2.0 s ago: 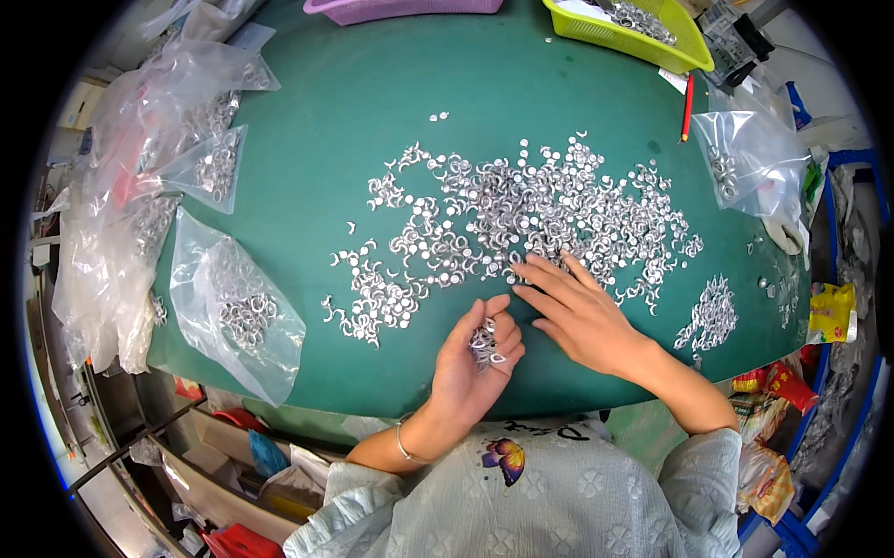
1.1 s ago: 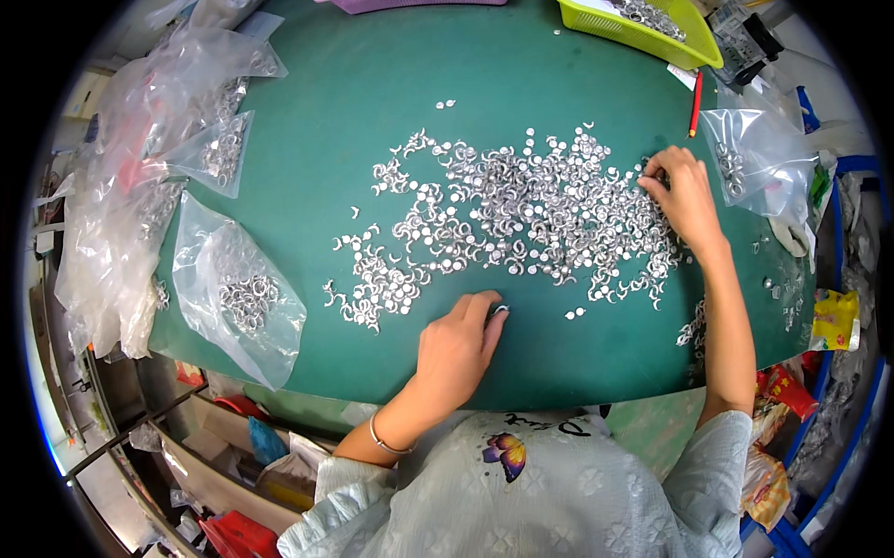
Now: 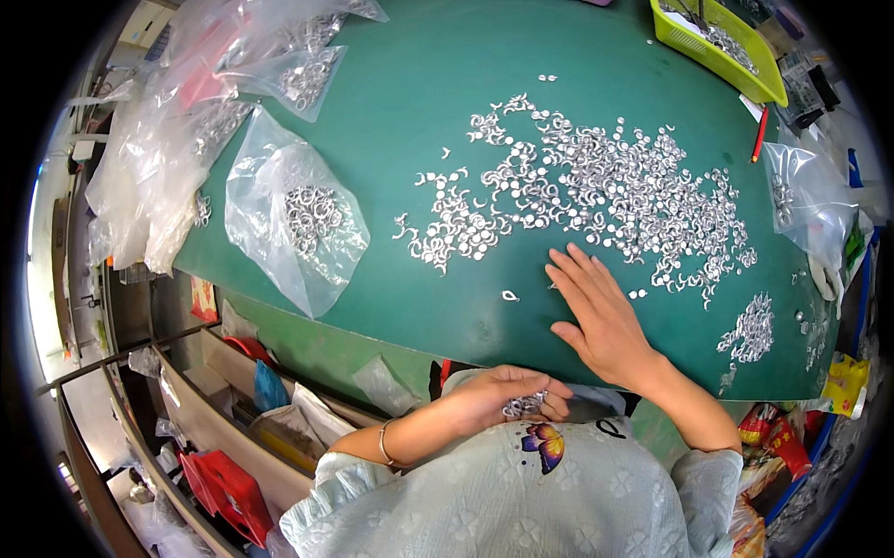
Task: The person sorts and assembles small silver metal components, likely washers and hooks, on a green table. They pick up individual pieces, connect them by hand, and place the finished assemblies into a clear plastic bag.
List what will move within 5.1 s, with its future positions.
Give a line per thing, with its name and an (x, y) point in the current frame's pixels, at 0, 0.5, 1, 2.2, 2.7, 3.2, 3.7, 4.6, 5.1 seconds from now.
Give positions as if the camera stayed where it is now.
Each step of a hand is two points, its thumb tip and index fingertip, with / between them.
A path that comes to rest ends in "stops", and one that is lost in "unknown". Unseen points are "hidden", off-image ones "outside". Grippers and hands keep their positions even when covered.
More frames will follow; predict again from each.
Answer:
handful of silver metal loops: (524, 405) (516, 391) (519, 383) (755, 348) hidden hidden hidden hidden hidden
left hand: (540, 373)/(564, 394) (526, 360)/(553, 359) (529, 355)/(546, 362) (739, 340)/(766, 329) (423, 251)/(419, 233) (443, 261)/(437, 243) (443, 259)/(446, 238) (426, 244)/(430, 231) (468, 243)/(478, 229)
right hand: (556, 325)/(555, 270) (532, 420)/(507, 377) (534, 436)/(514, 400) (759, 346)/(768, 330) (770, 345)/(779, 329) (766, 329)/(779, 311) (723, 315)/(729, 296) (678, 245)/(709, 218) (562, 322)/(561, 280)

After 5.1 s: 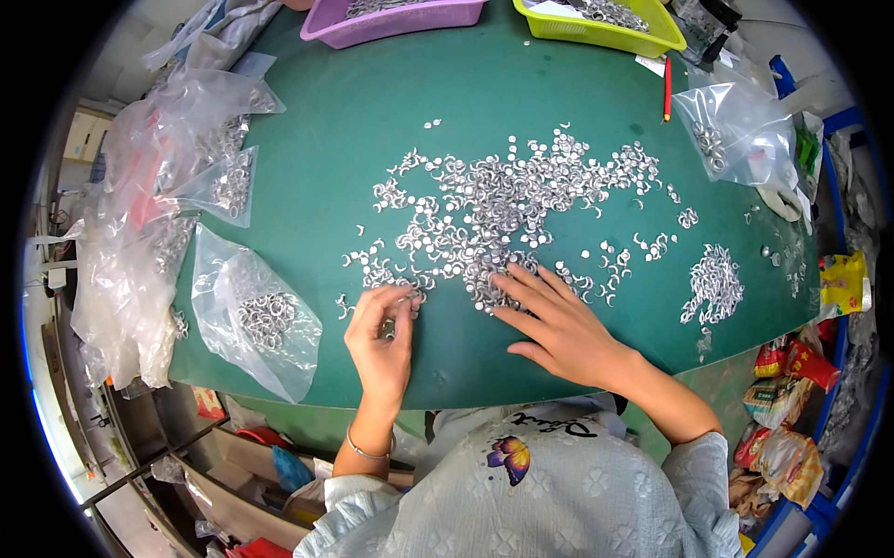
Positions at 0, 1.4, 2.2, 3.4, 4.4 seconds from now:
large pile of silver crescent and disc pieces: (500, 216) (492, 217) (480, 215) (497, 237) (505, 236)
left hand: (404, 304)/(407, 290) (530, 314)/(546, 271) (485, 309)/(485, 262) (490, 348)/(489, 292) (447, 295)/(436, 255)
right hand: (511, 349)/(498, 312) (708, 283)/(712, 277) (531, 278)/(526, 215) (598, 329)/(591, 266) (606, 242)/(619, 194)

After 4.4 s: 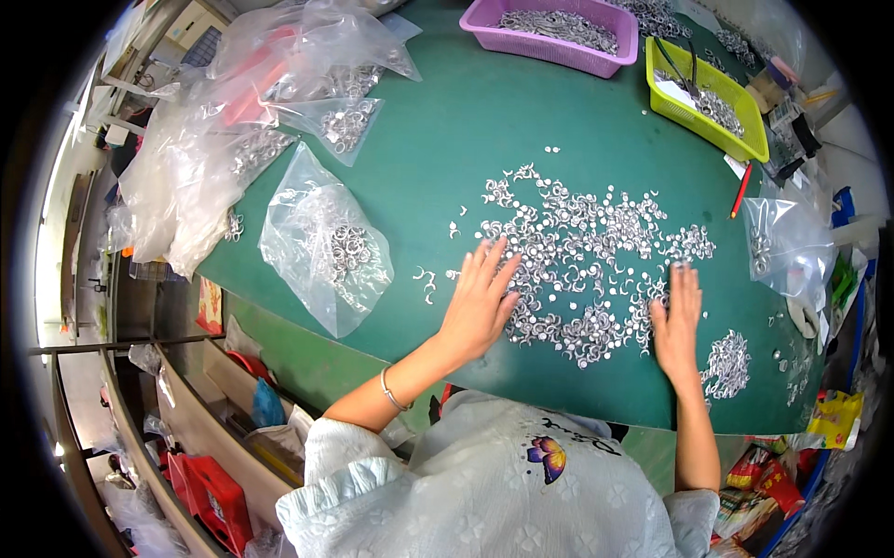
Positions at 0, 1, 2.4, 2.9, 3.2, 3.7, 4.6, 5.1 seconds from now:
large pile of silver crescent and disc pieces: (576, 265) (578, 275) (567, 267) (565, 253) (566, 243) (566, 246) (573, 250) (573, 250)
tiny silver metal piece: hidden hidden hidden hidden hidden hidden (594, 239) (647, 295)
left hand: (513, 295)/(517, 258) (550, 228)/(557, 199) (544, 328)/(535, 254) (547, 307)/(535, 243) (556, 346)/(564, 284) (563, 297)/(565, 255) (570, 234)/(571, 228) (604, 295)/(613, 284)
right hand: (653, 301)/(676, 265) (619, 240)/(612, 209) (594, 277)/(626, 233) (558, 311)/(598, 255) (557, 331)/(592, 273) (593, 254)/(605, 225) (600, 256)/(600, 236) (651, 306)/(648, 301)

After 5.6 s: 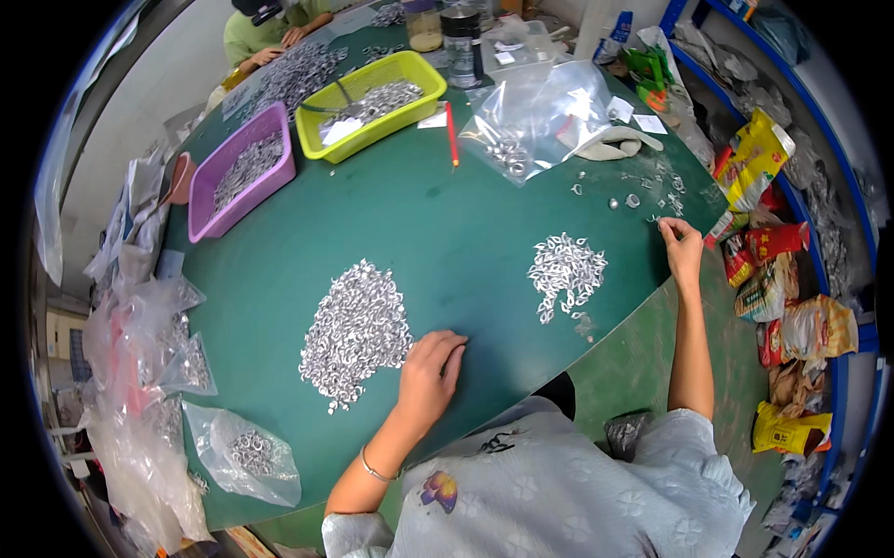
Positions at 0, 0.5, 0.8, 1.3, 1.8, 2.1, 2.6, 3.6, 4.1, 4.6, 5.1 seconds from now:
small pile of silver teardrop loops: (566, 273) (566, 273) (566, 273) (577, 279) (549, 287) (544, 309) (525, 341) stops
small clear plastic bag: hidden hidden hidden hidden hidden hidden hidden hidden outside (483, 205) (459, 252)
left hand: (460, 349)/(462, 340) (472, 344)/(475, 333) (514, 312)/(512, 282) (553, 277)/(558, 243) (519, 270)/(509, 234) (471, 190)/(472, 140) unknown
right hand: (661, 222)/(662, 222) (687, 202)/(689, 203) (642, 228)/(635, 219) (568, 330)/(580, 248) (535, 323)/(525, 274) (532, 306)/(527, 282) (532, 306)/(525, 270) (533, 308)/(525, 272) (536, 308)/(531, 272) (503, 261)/(480, 246) (484, 264)/(488, 276)

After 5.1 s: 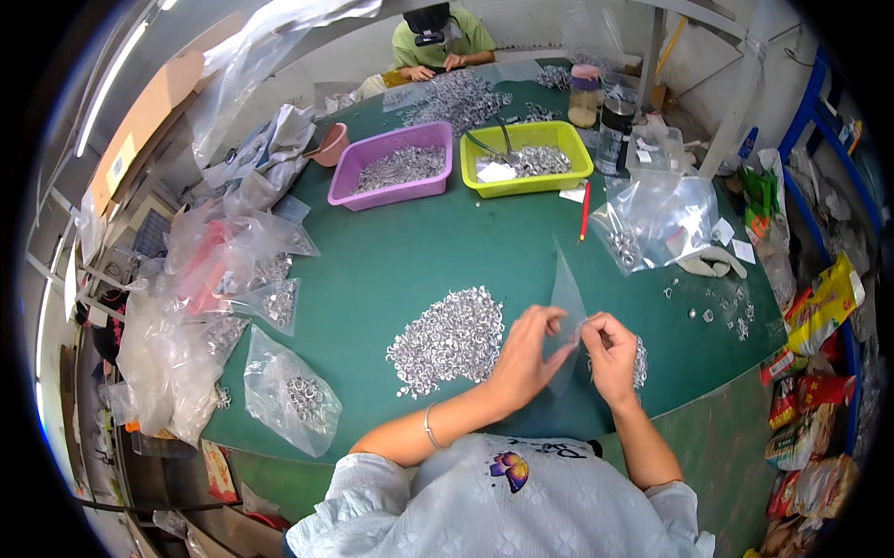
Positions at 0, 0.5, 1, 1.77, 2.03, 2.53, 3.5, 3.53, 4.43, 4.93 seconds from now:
small pile of silver teardrop loops: (636, 363) (636, 363) (636, 363) (613, 354) (607, 351) (600, 345) (599, 343) (599, 343) (588, 357) (582, 354)
small clear plastic bag: (566, 310) (579, 298) (582, 300) (559, 299) (563, 295) (569, 284) (577, 269) (577, 269) (587, 286) (590, 294)
left hand: (566, 338)/(565, 324) (532, 306)/(536, 293) (560, 338)/(561, 332) (542, 306)/(550, 298) (551, 305)/(558, 293) (569, 300)/(572, 290) (592, 299)/(596, 292) (591, 294)/(595, 287) (592, 309)/(594, 285) (573, 451)/(581, 444)
right hand: (580, 326)/(579, 336) (610, 318)/(613, 323) (582, 324)/(571, 325) (592, 390)/(619, 339) (594, 370)/(609, 346) (603, 340)/(612, 335) (599, 263)/(578, 260) (597, 260)/(576, 258) (573, 376)/(604, 328) (571, 377)/(569, 333)

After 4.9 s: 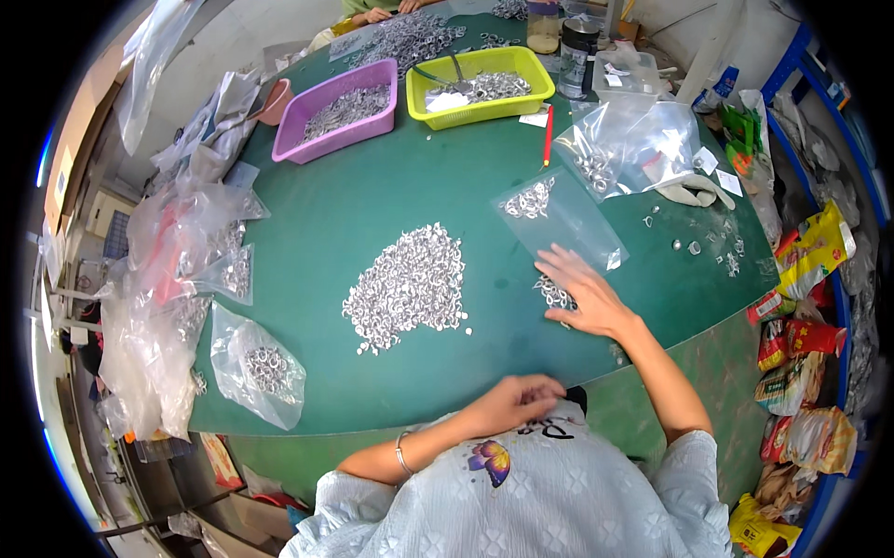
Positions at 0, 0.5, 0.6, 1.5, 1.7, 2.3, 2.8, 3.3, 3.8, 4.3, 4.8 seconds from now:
small pile of silver teardrop loops: (556, 292) (553, 326) (557, 333) (559, 351) (557, 355) (545, 375) (558, 402) (565, 403) (583, 297) (539, 210) (555, 229)
left hand: (554, 402)/(562, 392) (555, 374)/(578, 384) (559, 365)/(588, 375) (563, 370)/(595, 365) (569, 376)/(602, 367) (549, 366)/(579, 369) (556, 376)/(585, 380) (574, 376)/(597, 380) (566, 269)/(583, 254) (533, 193)/(544, 184) (579, 264)/(583, 232)
right hand: (546, 317)/(539, 268) (547, 354)/(530, 315) (548, 358)/(530, 321) (566, 402)/(569, 351) (557, 421)/(559, 375) (544, 402)/(530, 362) (576, 381)/(571, 363) (596, 250)/(598, 250) (590, 240)/(599, 247) (572, 225)/(579, 227) (588, 221)/(591, 223)

